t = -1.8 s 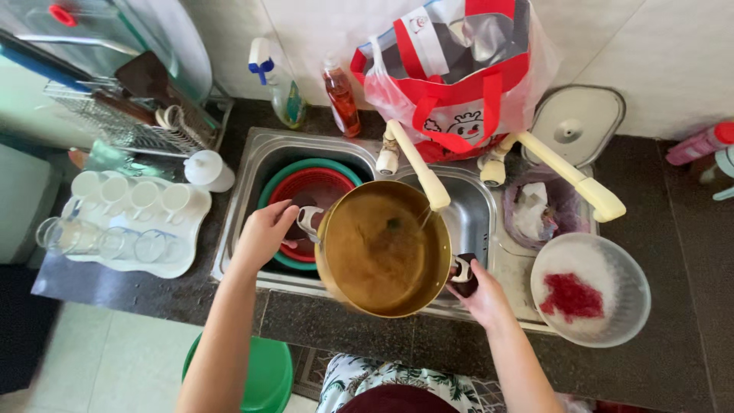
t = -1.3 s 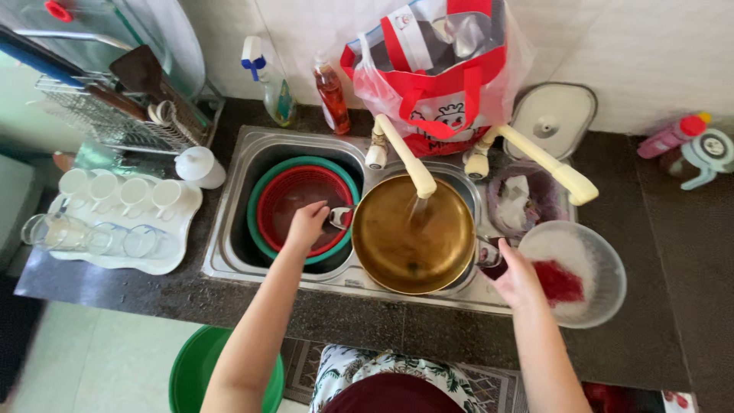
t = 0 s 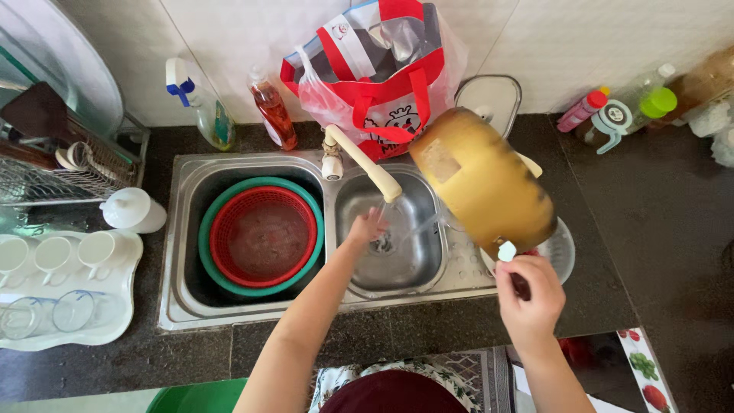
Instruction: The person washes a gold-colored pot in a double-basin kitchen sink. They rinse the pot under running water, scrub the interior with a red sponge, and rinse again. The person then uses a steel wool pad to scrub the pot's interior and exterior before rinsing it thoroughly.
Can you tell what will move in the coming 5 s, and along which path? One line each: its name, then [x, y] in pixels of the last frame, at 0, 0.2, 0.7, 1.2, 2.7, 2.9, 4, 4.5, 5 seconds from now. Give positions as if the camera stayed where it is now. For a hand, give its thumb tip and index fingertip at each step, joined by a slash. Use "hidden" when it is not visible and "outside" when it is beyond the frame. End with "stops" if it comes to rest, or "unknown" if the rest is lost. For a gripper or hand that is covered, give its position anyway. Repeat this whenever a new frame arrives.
gold pot with two handles: [484, 181] [476, 200] [421, 229] [448, 203] [414, 248] [380, 236] [384, 206] [383, 206] [376, 208]
red mesh sponge: [517, 250] [517, 250] [517, 250] [517, 250] [517, 250] [517, 250] [495, 245] [493, 242] [415, 184]
left hand: [377, 203]/[385, 213] [363, 201]/[375, 210] [318, 197]/[322, 200] [337, 161]/[333, 161] [335, 215]/[340, 221] [299, 216]/[306, 222] [356, 198]/[352, 206] [354, 198]/[349, 206] [351, 203]/[344, 210]
right hand: [500, 264]/[509, 267] [520, 256]/[531, 255] [479, 246]/[480, 243] [489, 246]/[492, 241] [512, 249]/[495, 250] [460, 227]/[453, 231] [495, 240]/[496, 237] [506, 223]/[493, 226] [421, 176]/[412, 182]

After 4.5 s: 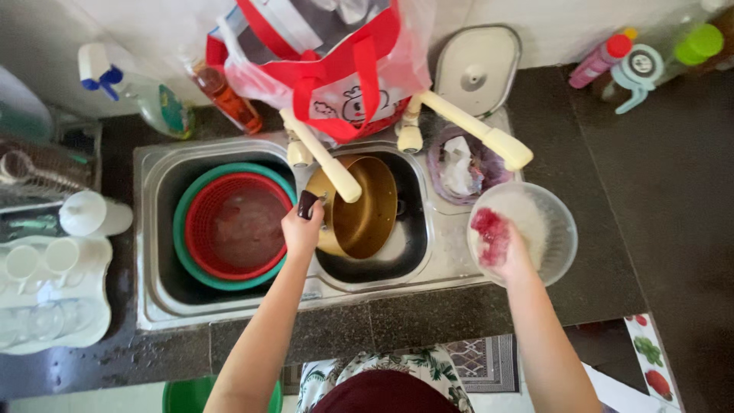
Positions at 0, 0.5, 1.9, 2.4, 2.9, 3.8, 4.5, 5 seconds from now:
gold pot with two handles: [353, 208] [346, 210] [352, 212] [326, 235] [306, 235] [300, 221] [298, 215] [306, 216]
red mesh sponge: [490, 235] [386, 182] [374, 206] [365, 229] [313, 235] [285, 206] [279, 204] [290, 195]
left hand: [318, 202]/[315, 210] [316, 207]/[310, 214] [322, 203]/[320, 212] [229, 228]/[253, 231] [215, 244]/[230, 242] [214, 211]/[216, 211] [217, 200]/[220, 205] [227, 199]/[229, 203]
right hand: [504, 216]/[488, 220] [391, 177]/[382, 182] [370, 214]/[370, 202] [365, 225]/[368, 214] [314, 216]/[317, 213] [261, 200]/[269, 207] [271, 196]/[268, 195] [275, 216]/[273, 206]

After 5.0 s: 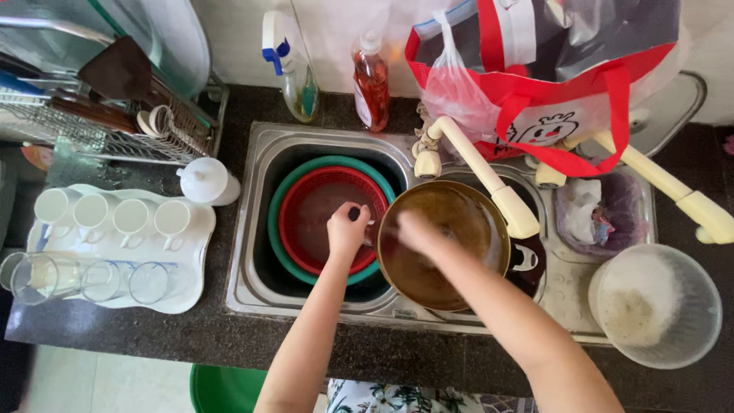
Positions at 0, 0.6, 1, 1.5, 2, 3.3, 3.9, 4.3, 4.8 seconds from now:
red mesh sponge: [409, 212] [423, 205] [399, 284] [437, 218] [453, 211] [429, 230] [434, 239] [545, 275] [616, 317]
left hand: [366, 207]/[362, 210] [360, 211]/[358, 215] [358, 212]/[356, 217] [361, 215]/[358, 219] [368, 216]/[365, 220] [374, 220]/[370, 224] stops
right hand: [395, 231]/[392, 221] [418, 193]/[409, 201] [405, 285]/[404, 289] [457, 200]/[439, 198] [458, 193]/[446, 188] [450, 204]/[432, 211] [430, 252]/[435, 248] [566, 281]/[573, 270] [641, 279]/[644, 283]

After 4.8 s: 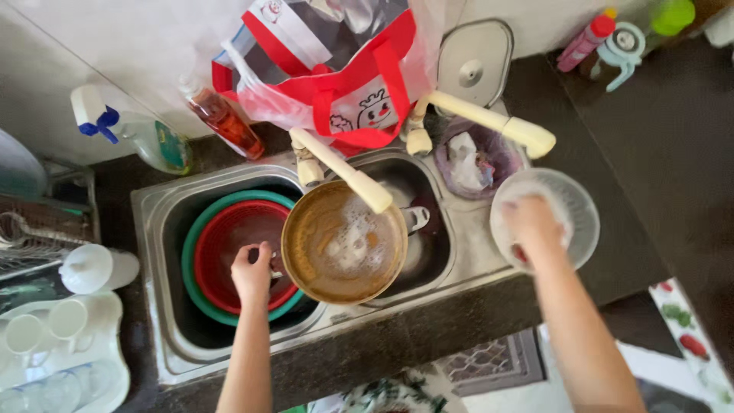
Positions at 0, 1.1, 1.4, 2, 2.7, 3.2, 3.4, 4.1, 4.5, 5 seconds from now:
gold pot with two handles: [344, 242] [347, 245] [348, 244] [307, 250] [324, 245] [331, 243] [329, 244] [330, 241] [323, 242] [331, 241]
red mesh sponge: [520, 244] [538, 246] stops
steel wool pad: hidden [452, 191] hidden hidden [426, 222] [305, 282] [306, 287] [307, 278] [305, 277] [292, 248]
left hand: [266, 247]/[264, 251] [269, 246]/[268, 252] [271, 245]/[271, 250] [230, 264]/[232, 268] [243, 253]/[241, 258] [248, 243]/[248, 248] [245, 243]/[247, 248] [248, 241]/[250, 247] [248, 249]/[250, 254] [252, 252]/[255, 259]
right hand: [505, 207]/[511, 209] [476, 181]/[473, 172] [433, 223]/[429, 206] [374, 236]/[378, 229] [433, 227]/[428, 230] [320, 292]/[314, 279] [311, 298]/[301, 277] [307, 284]/[300, 274] [301, 284]/[295, 274] [290, 259]/[285, 244]

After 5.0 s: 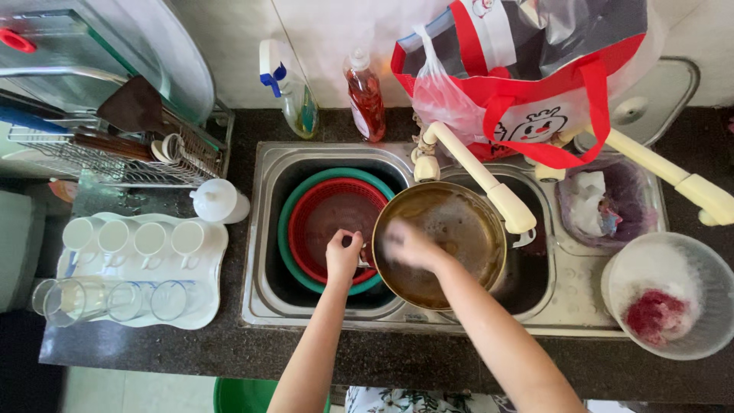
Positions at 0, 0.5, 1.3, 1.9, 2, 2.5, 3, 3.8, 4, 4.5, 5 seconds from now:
gold pot with two handles: [439, 245] [430, 246] [421, 266] [392, 253] [391, 256] [387, 265] [397, 266] [481, 276] [501, 274] [498, 263] [510, 252]
steel wool pad: [395, 239] [398, 283] [408, 298] [424, 235] [408, 253] [416, 221] [423, 220] [467, 292] [473, 295] [483, 295] [530, 255]
left hand: [359, 233]/[358, 239] [378, 238]/[366, 245] [369, 279]/[355, 245] [366, 297]/[324, 238] [366, 303]/[321, 243] [363, 310]/[326, 246] [369, 307]/[334, 242] [432, 308]/[418, 245] [454, 298]/[448, 237] [460, 262]/[447, 220] [463, 275]/[462, 213]
right hand: [391, 250]/[386, 233] [406, 292]/[387, 283] [417, 309]/[403, 304] [419, 242]/[420, 238] [404, 258]/[406, 253] [418, 237]/[417, 230] [434, 241]/[431, 232] [474, 302]/[473, 298] [488, 311]/[485, 301] [489, 308]/[489, 296] [529, 267]/[533, 257]

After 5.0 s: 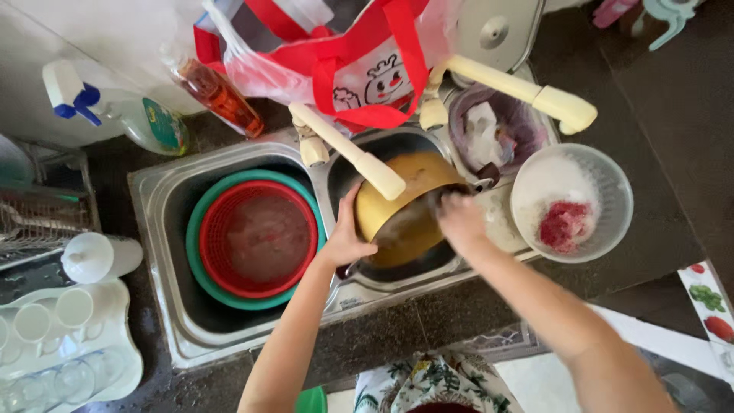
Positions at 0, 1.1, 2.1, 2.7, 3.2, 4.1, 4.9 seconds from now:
gold pot with two handles: [411, 209] [419, 222] [411, 228] [410, 226] [411, 225] [410, 223] [405, 223]
steel wool pad: [442, 203] [400, 253] hidden hidden [371, 212] [370, 243] [384, 259]
left hand: [373, 246]/[354, 184] [379, 208]/[362, 188] [363, 199]/[355, 191] [349, 198]/[354, 191] [352, 195]/[350, 191] [350, 194]/[350, 191] [346, 194]/[348, 195]
right hand: [444, 215]/[445, 205] [402, 249]/[404, 248] [397, 195]/[397, 193] [373, 200]/[368, 202] [369, 210]/[362, 209] [379, 240]/[380, 245] [395, 261]/[377, 264]

